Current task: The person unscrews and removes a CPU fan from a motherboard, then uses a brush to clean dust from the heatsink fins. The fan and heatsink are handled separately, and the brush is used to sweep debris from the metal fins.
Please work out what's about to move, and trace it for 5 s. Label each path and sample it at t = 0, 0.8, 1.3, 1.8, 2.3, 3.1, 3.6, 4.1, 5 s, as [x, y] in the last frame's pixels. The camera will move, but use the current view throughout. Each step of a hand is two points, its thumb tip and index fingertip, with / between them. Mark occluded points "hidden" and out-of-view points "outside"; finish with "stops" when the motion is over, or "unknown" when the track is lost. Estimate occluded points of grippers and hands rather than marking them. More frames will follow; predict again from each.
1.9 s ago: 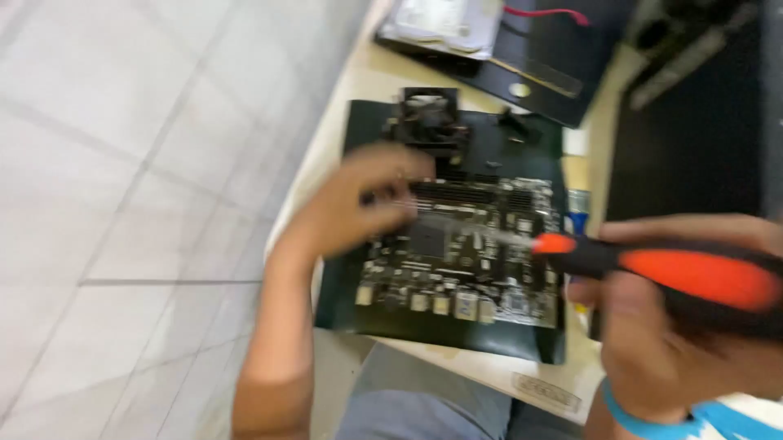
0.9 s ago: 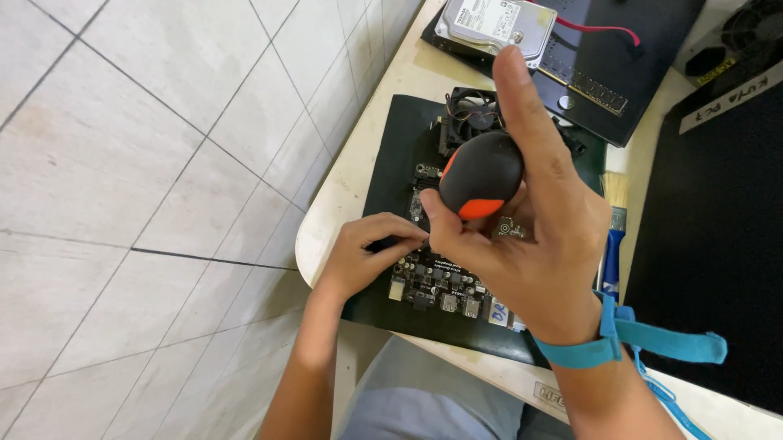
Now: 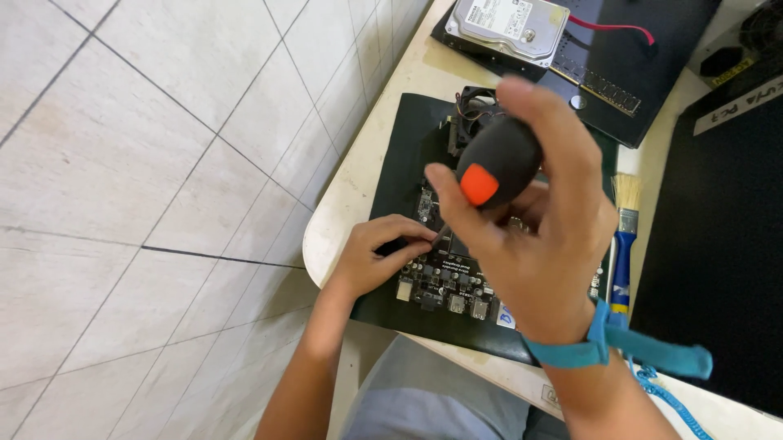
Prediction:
black and orange screwdriver: [492, 169] [489, 151] [431, 175] [486, 181] [466, 173] [487, 163] [470, 182] [445, 184] [498, 192]
left hand: [428, 245]/[434, 238] [425, 248]/[429, 239] [409, 249]/[409, 231] [423, 246]/[432, 236] [433, 253]/[425, 237] [433, 247]/[439, 236] [440, 261]/[431, 224] [421, 247]/[411, 238] [428, 253]/[426, 240]
right hand: [432, 181]/[509, 109] [472, 176]/[468, 171] [395, 198]/[430, 125] [519, 118]/[471, 122] [421, 190]/[440, 148] [473, 168]/[456, 141] [444, 190]/[503, 141] [452, 204]/[465, 141] [473, 211]/[504, 145]

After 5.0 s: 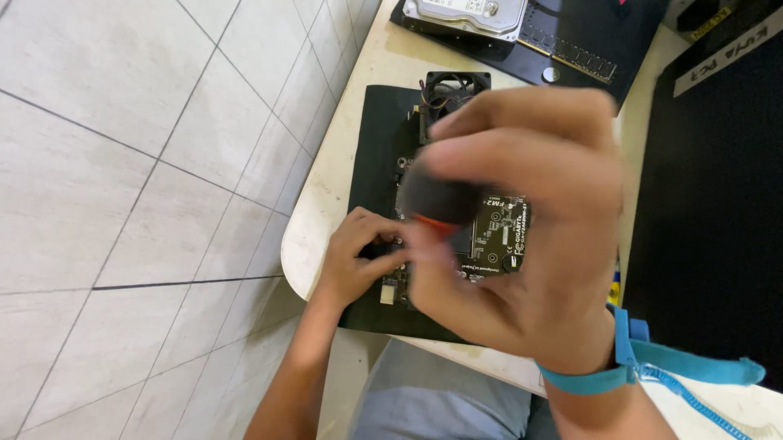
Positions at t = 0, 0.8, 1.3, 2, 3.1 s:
black and orange screwdriver: [438, 202] [515, 216] [503, 185] [533, 183] [781, 122]
left hand: [409, 252]/[406, 239] [379, 236]/[395, 215] [371, 232]/[392, 215] [375, 232]/[393, 219] [388, 230]/[394, 229]
right hand: [418, 223]/[435, 152] [454, 230]/[516, 98] [457, 193]/[506, 89] [466, 193]/[548, 73] outside

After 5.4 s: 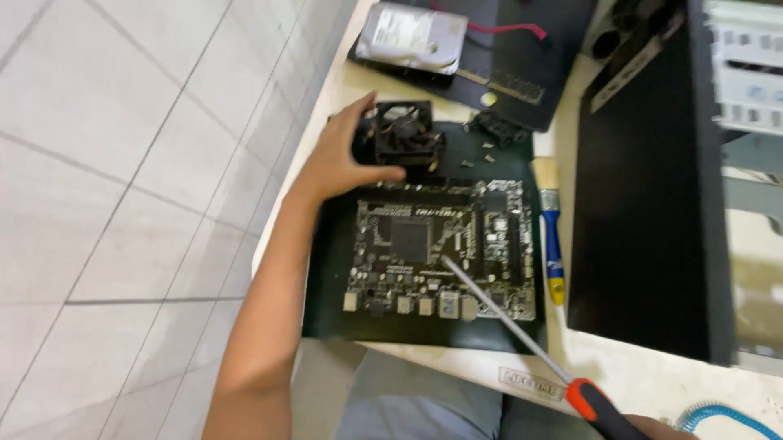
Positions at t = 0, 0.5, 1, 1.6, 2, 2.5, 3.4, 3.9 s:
black and orange screwdriver: hidden hidden [546, 423] [622, 420] [627, 408] [633, 429] [600, 336] [562, 319]
black CPU fan with heatsink: [404, 134] [405, 130] [403, 123] [451, 309] [537, 381] [544, 405] [518, 319] [491, 312]
motherboard: [443, 251] [443, 251] [443, 251] [443, 251] [443, 251] [445, 247] [431, 188] [387, 205]
left hand: [406, 183]/[373, 96] [413, 163]/[389, 100] [412, 159]/[385, 90] [458, 360]/[436, 270] outside/[523, 321] [418, 321]/[446, 246] [413, 240]/[408, 219] [322, 220]/[328, 209]

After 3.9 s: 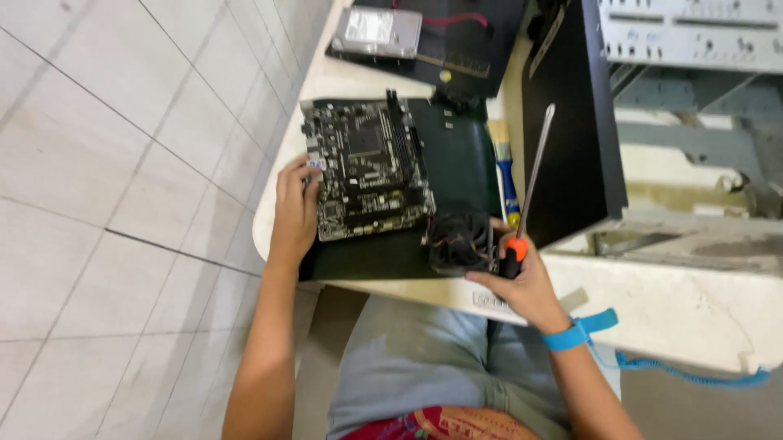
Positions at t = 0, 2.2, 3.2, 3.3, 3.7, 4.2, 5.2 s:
black and orange screwdriver: [519, 241] [710, 301] [589, 198] [589, 194] [595, 259] [617, 247] [623, 235]
left hand: [313, 179]/[317, 171] [443, 237]/[440, 202] [482, 271]/[444, 213] [483, 272]/[445, 213] [482, 273]/[447, 214] [484, 276]/[451, 215] [484, 278]/[452, 218]
right hand: [466, 278]/[503, 259] [765, 287]/[734, 280] [550, 221]/[576, 162] [546, 219]/[573, 154] [557, 293]/[543, 237] [631, 227]/[594, 263] [667, 229]/[696, 233]

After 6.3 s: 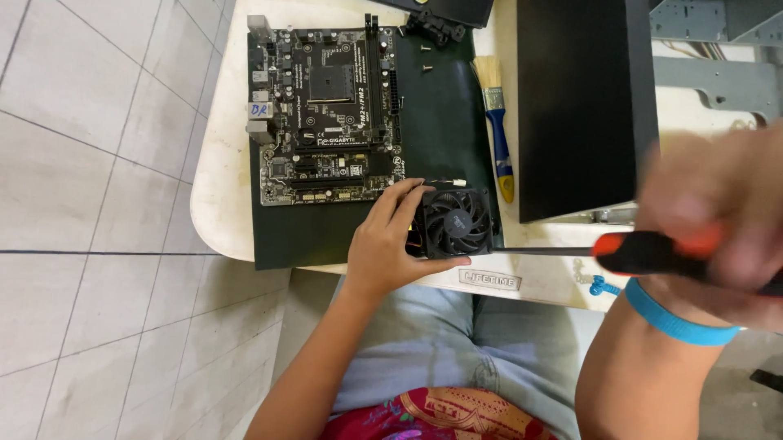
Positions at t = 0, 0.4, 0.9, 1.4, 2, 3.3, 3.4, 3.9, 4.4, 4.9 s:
black and orange screwdriver: [655, 252] [674, 232] [668, 227] [664, 240] [676, 233] [645, 84] [642, 82] [620, 72] [630, 94] [640, 44]
right hand: [751, 320]/[737, 285] [767, 330]/[701, 165] [774, 267]/[699, 174] [772, 285]/[701, 227] [668, 214]/[719, 206] [754, 58]/[641, 39] [738, 55]/[633, 40] [772, 55]/[607, 50] outside/[722, 40] outside

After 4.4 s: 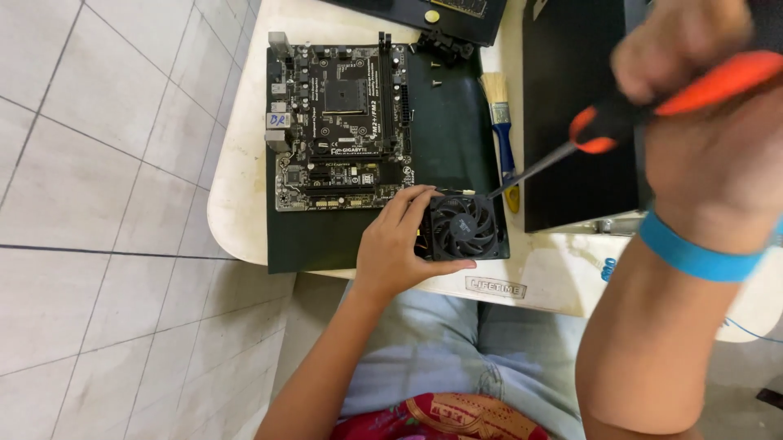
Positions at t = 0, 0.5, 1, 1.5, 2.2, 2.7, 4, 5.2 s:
black and orange screwdriver: [630, 112] [639, 68] [662, 66] [673, 65] [691, 81] [686, 86] [756, 69] [570, 76]
right hand: outside/[715, 65] outside outside outside outside/[708, 0] [761, 13]/outside outside [642, 7]/outside

